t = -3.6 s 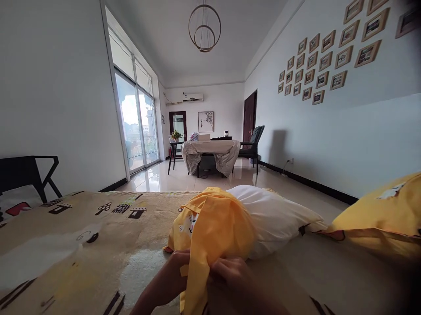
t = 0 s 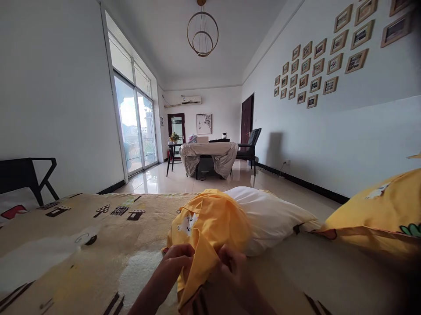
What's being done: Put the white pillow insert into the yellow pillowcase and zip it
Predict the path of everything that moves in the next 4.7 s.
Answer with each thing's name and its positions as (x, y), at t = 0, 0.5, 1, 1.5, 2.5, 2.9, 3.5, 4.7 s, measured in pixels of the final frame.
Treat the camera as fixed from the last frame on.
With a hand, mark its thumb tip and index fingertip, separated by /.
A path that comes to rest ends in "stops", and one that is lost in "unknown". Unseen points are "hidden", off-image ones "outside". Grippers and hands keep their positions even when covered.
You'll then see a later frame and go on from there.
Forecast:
left hand: (193, 263)/(196, 261) (194, 265)/(195, 260) (201, 269)/(200, 274) (201, 260)/(201, 268) (191, 245)/(191, 254) (195, 255)/(193, 264) (206, 271)/(203, 275) (206, 260)/(199, 272)
right hand: (216, 262)/(227, 270) (207, 281)/(208, 296) (202, 275)/(208, 281) (206, 280)/(204, 279) (201, 297)/(196, 278) (205, 283)/(202, 264) (207, 269)/(198, 266) (201, 278)/(202, 275)

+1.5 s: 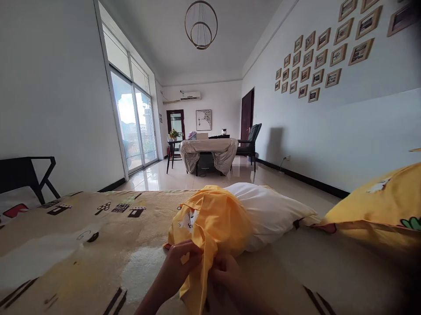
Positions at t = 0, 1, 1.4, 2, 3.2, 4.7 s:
left hand: (201, 256)/(201, 264) (191, 241)/(191, 251) (195, 251)/(193, 260) (206, 267)/(203, 270) (206, 256)/(200, 268) (202, 259)/(195, 255)
right hand: (206, 276)/(204, 274) (202, 292)/(197, 273) (205, 278)/(202, 260) (207, 265)/(198, 262) (201, 274)/(202, 270) (206, 268)/(202, 266)

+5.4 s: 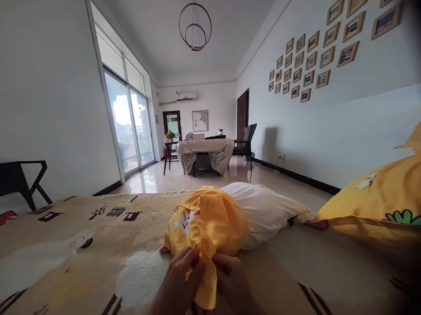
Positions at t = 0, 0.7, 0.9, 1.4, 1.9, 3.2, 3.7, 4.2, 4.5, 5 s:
yellow rabbit-print pillowcase: (205, 229) (204, 228) (205, 229) (204, 224) (206, 232) (215, 245) (214, 240) (208, 231) stops
left hand: (203, 258)/(201, 272) (201, 253)/(197, 269) (204, 254)/(197, 270) (185, 242)/(187, 253) (215, 278)/(202, 294) outside (225, 294)/(223, 297) (202, 279)/(198, 256) (204, 263)/(198, 276) (203, 261)/(196, 276)
right hand: (203, 261)/(199, 273) (204, 259)/(206, 257) (206, 254)/(209, 261) (219, 242)/(220, 247) (220, 242)/(218, 249) (265, 218)/(266, 215) (251, 268)/(249, 268) (206, 269)/(196, 273) (201, 264)/(198, 259) (212, 273)/(205, 282)

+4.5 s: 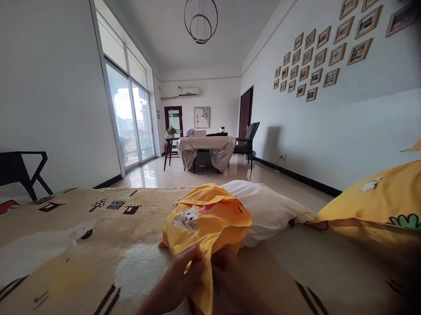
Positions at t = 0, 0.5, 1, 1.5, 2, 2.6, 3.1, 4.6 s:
left hand: (202, 259)/(196, 271) (201, 257)/(194, 272) (206, 258)/(198, 273) (205, 254)/(206, 265) (196, 267)/(194, 262) (219, 292)/(214, 246) (204, 268)/(209, 258) (190, 278)/(209, 281)
right hand: (200, 260)/(196, 255) (210, 269)/(203, 278) (205, 260)/(205, 274) (202, 259)/(199, 260) (195, 276)/(194, 279) (215, 250)/(210, 247) (209, 260)/(209, 265) (226, 255)/(224, 264)

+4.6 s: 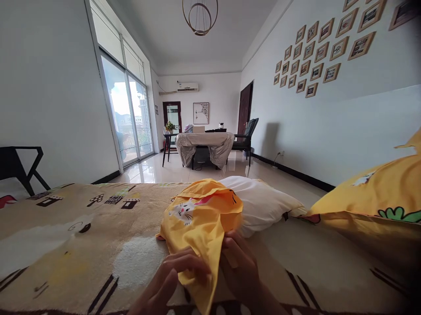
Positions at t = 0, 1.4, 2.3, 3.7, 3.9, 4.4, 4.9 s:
left hand: (183, 267)/(203, 270) (195, 274)/(196, 257) (201, 260)/(205, 258) (205, 279)/(195, 287) (208, 279)/(198, 288) (205, 273)/(192, 280) (210, 287)/(205, 253)
right hand: (220, 246)/(217, 255) (207, 259)/(200, 259) (210, 264)/(202, 266) (221, 263)/(213, 267) (228, 251)/(221, 256) (211, 275)/(207, 265) (210, 255)/(212, 257)

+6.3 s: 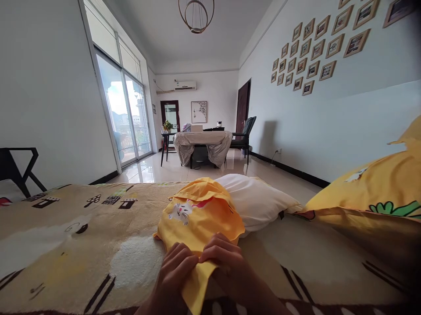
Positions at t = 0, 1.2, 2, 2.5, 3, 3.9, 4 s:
left hand: (199, 271)/(202, 268) (194, 245)/(194, 229) (194, 259)/(190, 266) (195, 252)/(185, 259) (194, 254)/(191, 264) (196, 267)/(188, 274) (196, 267)/(187, 274)
right hand: (207, 264)/(202, 265) (204, 262)/(198, 263) (197, 258)/(192, 262) (193, 268)/(193, 276) (193, 260)/(193, 268) unknown

